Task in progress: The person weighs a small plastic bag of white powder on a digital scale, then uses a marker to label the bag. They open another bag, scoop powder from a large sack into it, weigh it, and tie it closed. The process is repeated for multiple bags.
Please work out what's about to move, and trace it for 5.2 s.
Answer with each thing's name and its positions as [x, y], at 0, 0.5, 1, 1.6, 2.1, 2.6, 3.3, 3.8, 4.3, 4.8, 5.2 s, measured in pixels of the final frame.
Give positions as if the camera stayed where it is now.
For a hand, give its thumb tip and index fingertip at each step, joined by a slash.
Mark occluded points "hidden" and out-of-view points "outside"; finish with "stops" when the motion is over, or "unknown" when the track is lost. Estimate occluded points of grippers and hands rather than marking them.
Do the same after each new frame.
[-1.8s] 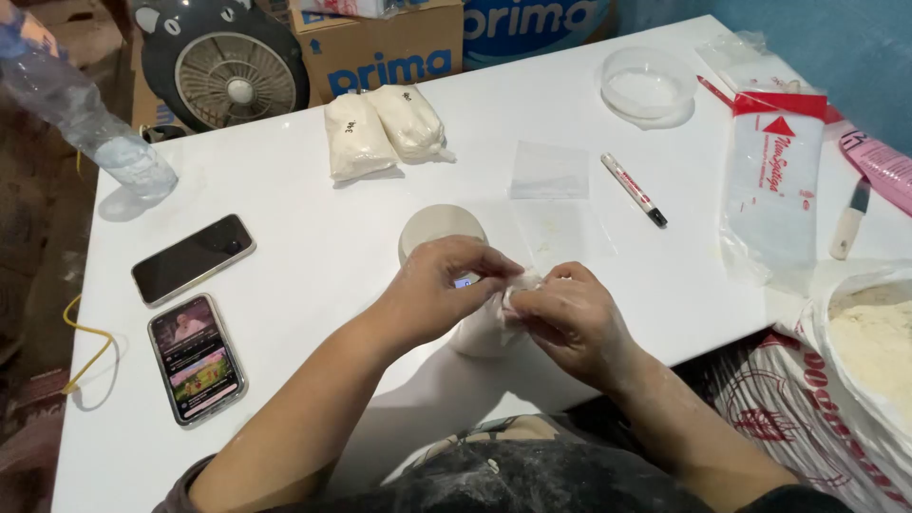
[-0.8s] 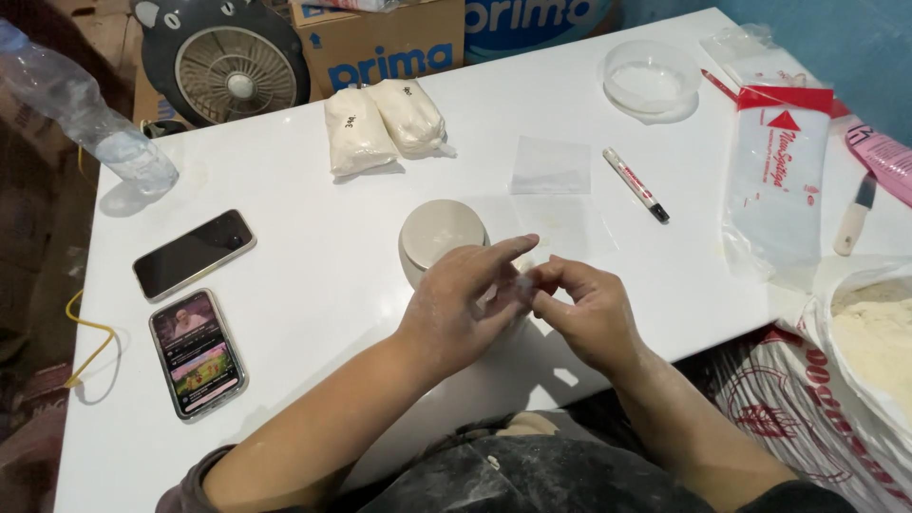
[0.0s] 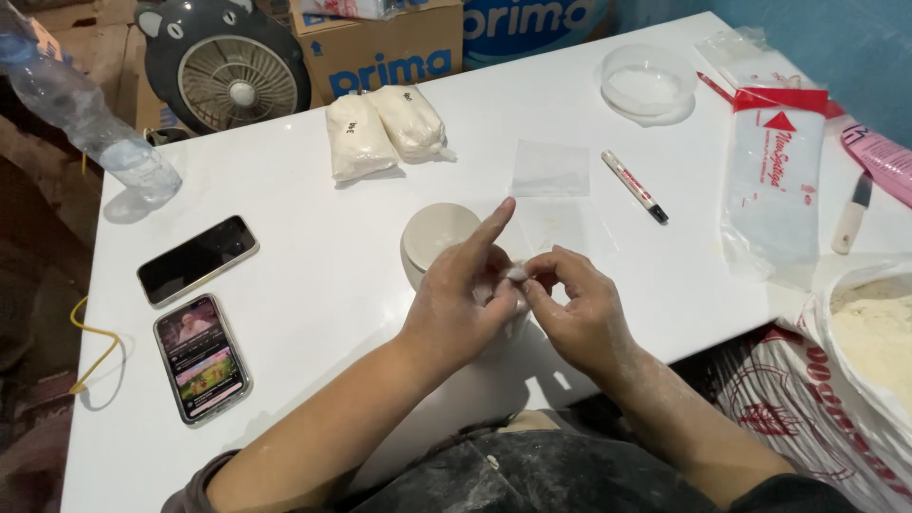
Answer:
small filled bag of white powder: [507, 316] [502, 320] [499, 323] [506, 325] [512, 311] [527, 290] [517, 287] [520, 295] [460, 217] [471, 193] [489, 214]
left hand: [511, 284]/[511, 202] [523, 289]/[523, 214] [511, 288]/[483, 194] [523, 284]/[532, 270] [518, 294]/[520, 281] [531, 288]/[536, 272] [539, 321]/[498, 234] [553, 341]/[482, 232] [447, 197]/[448, 210] [471, 229]/[444, 190] [492, 245]/[473, 216]
right hand: [525, 283]/[522, 272] [530, 278]/[534, 274] [520, 285]/[521, 276] [517, 288]/[520, 285] [527, 278]/[532, 272] [552, 253]/[551, 270] [520, 331]/[518, 227] [538, 271]/[543, 263] [433, 254]/[467, 189] [503, 190]/[483, 211] [534, 211]/[504, 227]

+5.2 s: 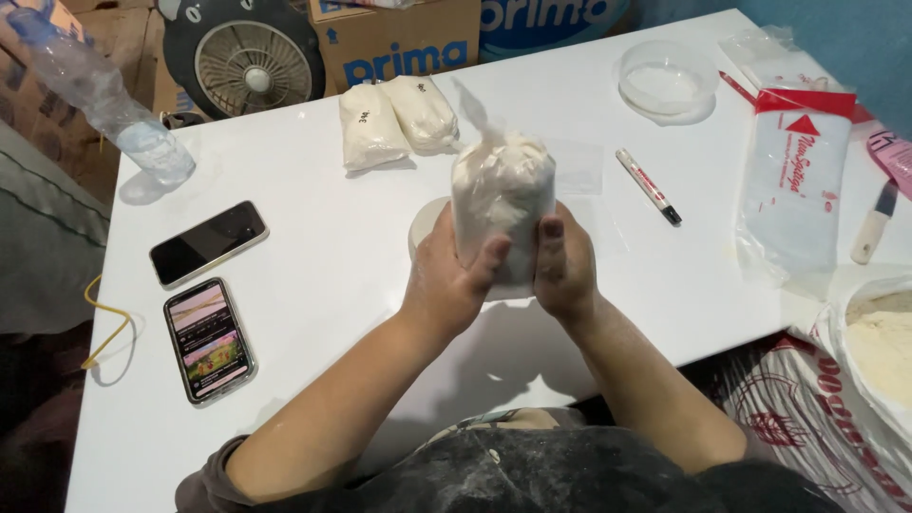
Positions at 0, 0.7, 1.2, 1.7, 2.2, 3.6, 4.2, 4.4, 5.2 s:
small filled bag of white powder: [503, 207] [443, 208] [447, 218] [447, 218] [447, 218] [559, 276] [541, 284] stops
marker with black cap: [648, 187] [648, 187] [648, 187] [648, 187] [648, 187] [642, 184] [590, 234] [588, 237] [598, 247]
left hand: [505, 238]/[487, 209] [431, 199]/[409, 194] [403, 195]/[376, 171] [404, 198]/[378, 171] [410, 205]/[388, 182] [529, 311]/[560, 277] [540, 283]/[526, 280] [544, 285]/[534, 278] [531, 267]/[530, 291]
right hand: [550, 205]/[518, 221] [468, 180]/[470, 158] [493, 172]/[503, 156] [505, 167]/[510, 157] [497, 177]/[503, 166] [648, 199]/[661, 201] [555, 225]/[546, 250] [545, 236]/[551, 256] [561, 236]/[565, 254]

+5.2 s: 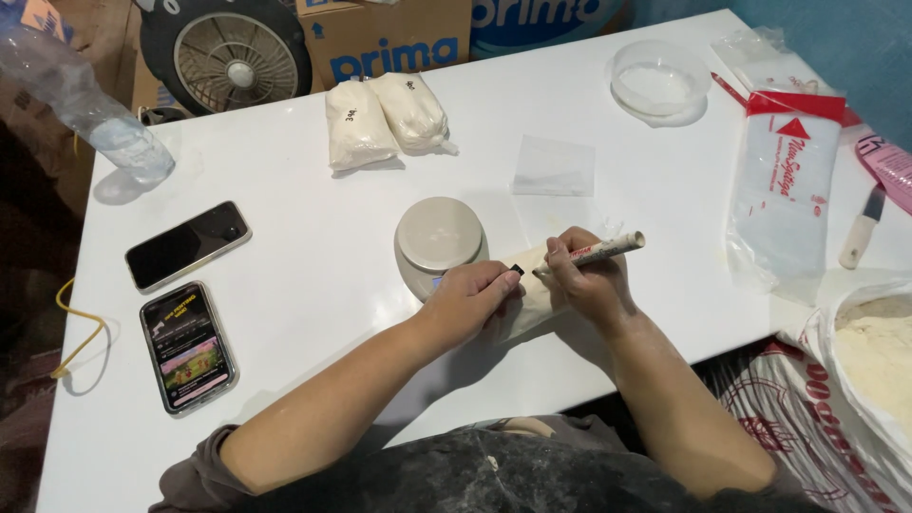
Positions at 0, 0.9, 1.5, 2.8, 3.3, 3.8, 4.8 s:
small filled bag of white powder: [533, 294] [534, 292] [534, 291] [529, 287] [542, 283] [542, 278] [365, 82]
marker with black cap: [589, 254] [599, 251] [604, 248] [593, 250] [627, 213] [617, 207] [617, 207]
left hand: [519, 275]/[518, 299] [516, 275]/[519, 293] [515, 273]/[516, 294] [532, 297]/[528, 285] [530, 340]/[508, 254] [517, 326]/[510, 261] [398, 130]/[358, 112]
right hand: [551, 242]/[554, 260] [565, 241]/[564, 263] [575, 234]/[570, 260] [545, 233]/[540, 270] [623, 210]/[647, 219] [607, 240]/[594, 245] [376, 17]/[385, 64]

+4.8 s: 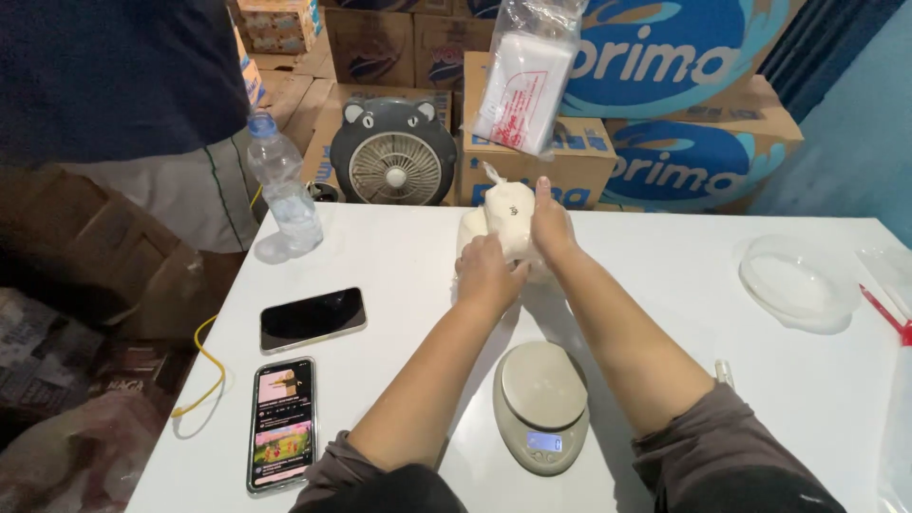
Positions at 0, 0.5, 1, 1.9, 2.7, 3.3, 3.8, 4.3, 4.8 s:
small filled bag of white powder: [510, 219] [514, 227] [518, 229] [538, 247] stops
marker with black cap: [725, 379] [725, 379] [725, 379] [725, 379] [826, 471] outside stops
small clear plastic bag: [670, 350] [670, 350] [670, 350] [663, 364] [659, 385] [653, 376] [660, 381] [670, 377] [663, 374]
left hand: [529, 269]/[496, 242] [522, 262]/[473, 232] [532, 265]/[474, 221] [634, 467]/[648, 440] [629, 386]/[632, 374] [622, 371]/[621, 372] [625, 387]/[644, 368] [643, 408]/[634, 385] [634, 410]/[623, 403]
right hand: [541, 176]/[530, 206] [550, 218]/[545, 225] [581, 217]/[558, 227] [693, 378]/[696, 380] [820, 426]/[856, 407] [734, 402]/[731, 367] [650, 411]/[658, 410] [635, 413]/[659, 433] [644, 416]/[656, 422]

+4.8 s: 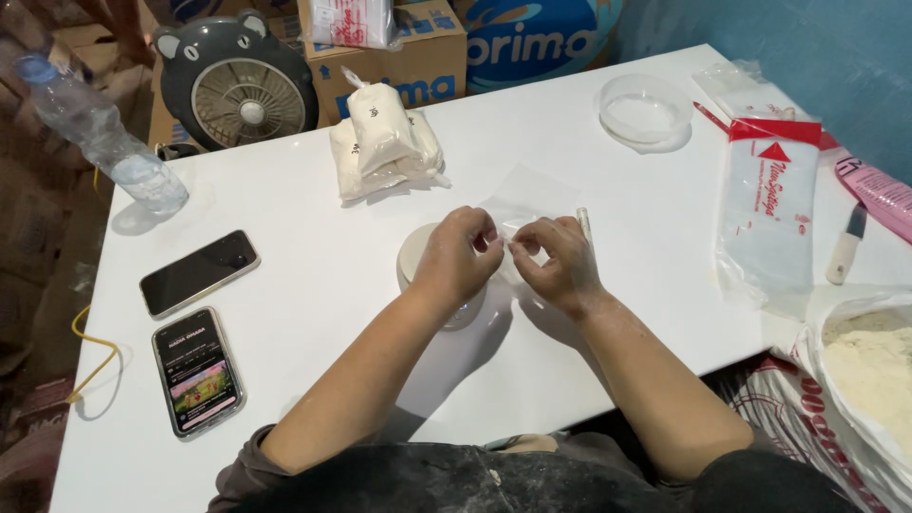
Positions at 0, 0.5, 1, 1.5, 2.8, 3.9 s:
small clear plastic bag: [524, 211] [528, 211] [513, 235] [502, 228] [507, 236] [501, 240]
left hand: [500, 244]/[489, 241] [492, 243]/[490, 243] [503, 258]/[491, 250] [474, 235]/[484, 202] [501, 248]/[489, 198] [477, 226]/[465, 194]
right hand: [511, 247]/[519, 247] [507, 245]/[517, 245] [530, 226]/[535, 213] [513, 257]/[523, 236] [522, 235]/[524, 235] [526, 239]/[524, 217]

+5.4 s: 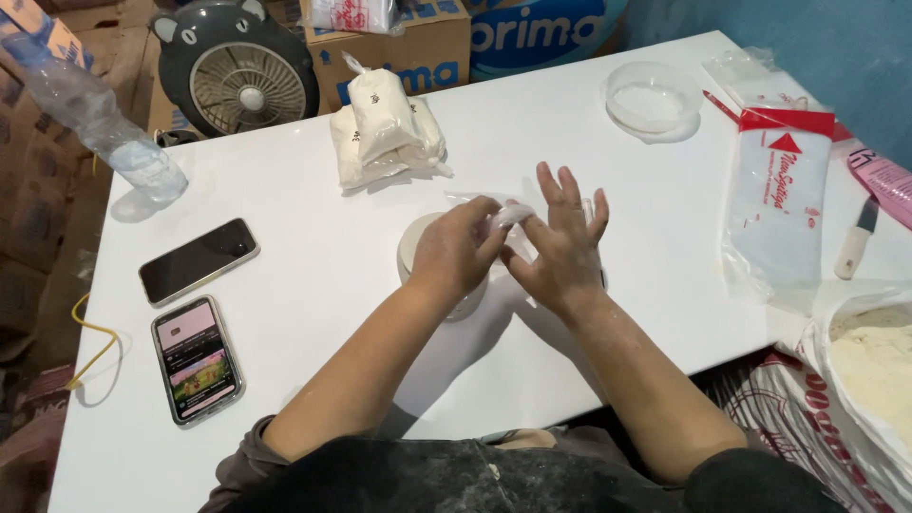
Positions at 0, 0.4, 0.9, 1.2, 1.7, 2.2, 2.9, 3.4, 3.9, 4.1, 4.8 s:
small clear plastic bag: [510, 217] [521, 219] [755, 254] outside [888, 357] [897, 355] [895, 348] [869, 362] [886, 360] stops
left hand: [502, 233]/[497, 214] [515, 218]/[510, 207] [752, 206]/[731, 221] outside [883, 318]/[845, 310] [877, 323]/[853, 314] [875, 329]/[841, 318] [874, 346]/[844, 339] [865, 329]/[848, 309] [864, 339]/[856, 312] [864, 345]/[861, 316]
right hand: [503, 241]/[510, 211] [508, 247]/[517, 230] [746, 291]/[739, 246] outside outside outside outside outside outside outside outside

